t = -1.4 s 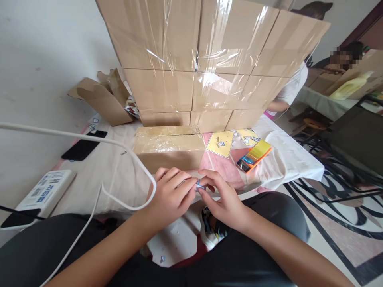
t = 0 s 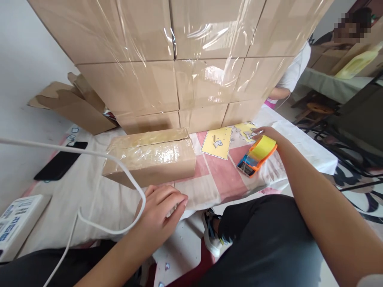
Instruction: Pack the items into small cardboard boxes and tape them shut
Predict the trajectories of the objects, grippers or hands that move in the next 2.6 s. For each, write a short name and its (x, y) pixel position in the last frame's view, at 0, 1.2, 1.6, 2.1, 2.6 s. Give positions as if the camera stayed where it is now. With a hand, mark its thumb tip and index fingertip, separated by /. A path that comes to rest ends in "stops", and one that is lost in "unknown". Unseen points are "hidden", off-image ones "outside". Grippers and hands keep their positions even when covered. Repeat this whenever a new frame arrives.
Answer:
small shiny blade: (172, 211) (186, 195) (196, 162) stops
left hand: (182, 198)/(188, 203) (173, 195)/(179, 181) (154, 175)/(152, 155) stops

